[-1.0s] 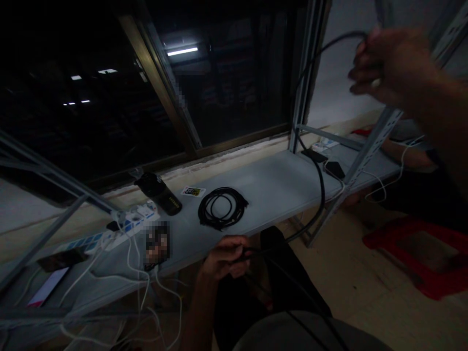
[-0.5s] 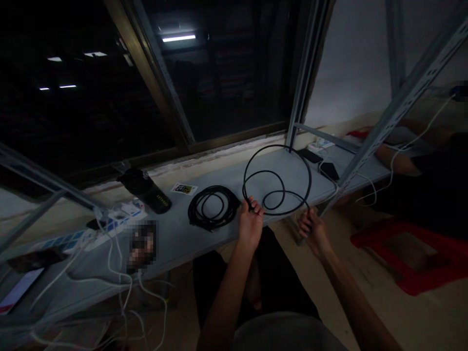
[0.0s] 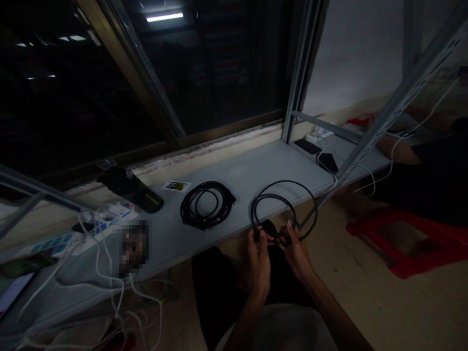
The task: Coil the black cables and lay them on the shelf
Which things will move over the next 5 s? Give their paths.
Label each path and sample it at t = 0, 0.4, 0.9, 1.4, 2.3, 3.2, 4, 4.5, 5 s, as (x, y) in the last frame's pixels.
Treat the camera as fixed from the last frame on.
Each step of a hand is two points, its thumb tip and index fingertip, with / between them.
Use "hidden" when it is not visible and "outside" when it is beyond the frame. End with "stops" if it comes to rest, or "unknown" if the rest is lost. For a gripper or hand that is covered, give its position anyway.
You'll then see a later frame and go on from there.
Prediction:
black cable: (283, 211) (277, 214) (259, 225) (250, 208) (210, 200) stops
right hand: (287, 223)/(284, 232) (289, 219)/(286, 240) (267, 231)/(269, 240) (258, 221)/(254, 235) (239, 194)/(240, 195) (252, 188)/(253, 192) stops

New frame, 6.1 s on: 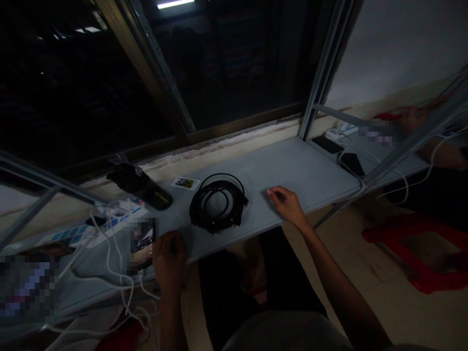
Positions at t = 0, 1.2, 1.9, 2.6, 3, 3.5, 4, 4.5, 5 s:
left hand: (179, 236)/(179, 235) (157, 225)/(132, 228) (167, 237)/(149, 233) (155, 253)/(142, 251) (156, 255)/(144, 251) (156, 251)/(139, 250) unknown

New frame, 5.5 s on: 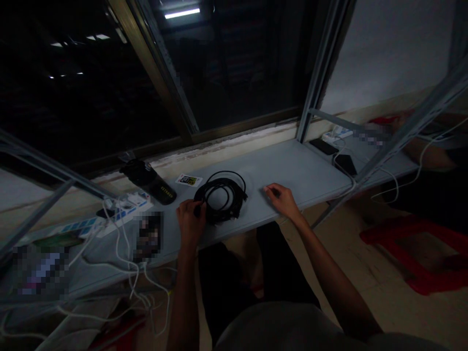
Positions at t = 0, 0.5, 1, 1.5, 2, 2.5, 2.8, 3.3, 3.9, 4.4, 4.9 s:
left hand: (204, 204)/(200, 203) (209, 183)/(206, 186) unknown

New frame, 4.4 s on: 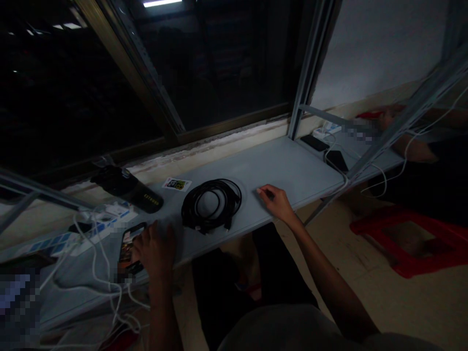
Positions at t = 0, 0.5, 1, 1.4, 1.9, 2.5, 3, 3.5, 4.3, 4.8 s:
left hand: (169, 226)/(156, 222) (169, 227)/(158, 223) (171, 228)/(165, 224) (164, 249)/(153, 245) (155, 265)/(139, 267) (157, 265)/(140, 269) (154, 268)/(141, 268) (155, 265)/(140, 269) (149, 245)/(135, 239) (150, 242)/(141, 242)

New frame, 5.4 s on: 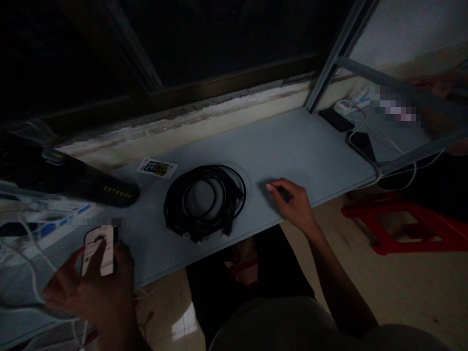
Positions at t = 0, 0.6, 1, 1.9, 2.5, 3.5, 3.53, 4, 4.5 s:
black cable: (207, 202) (207, 202) (206, 200) (197, 171) (206, 201) (217, 214) (216, 212) (210, 208) (212, 210)
left hand: (124, 245)/(113, 245) (122, 246)/(119, 257) (118, 253)/(109, 254) (118, 255)/(108, 253) (118, 256)/(108, 258) (126, 257)/(108, 261) (125, 257)/(109, 261) (126, 253)/(109, 258) (127, 255)/(105, 259)
right hand: (267, 187)/(267, 191) (266, 185)/(265, 189) (192, 189)/(181, 184) (173, 128)/(186, 128) (171, 178)/(189, 175) (197, 212)/(202, 203) (196, 212)/(200, 203) (190, 204)/(195, 199) (195, 207)/(198, 201)

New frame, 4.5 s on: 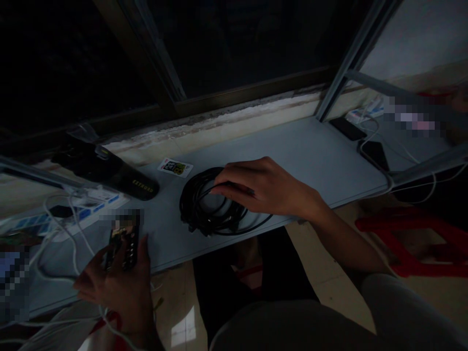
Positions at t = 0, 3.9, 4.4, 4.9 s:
black cable: (225, 202) hidden (342, 304) (296, 207)
left hand: (147, 241)/(128, 243) (182, 4)/(203, 83) outside (249, 215)/(250, 207)

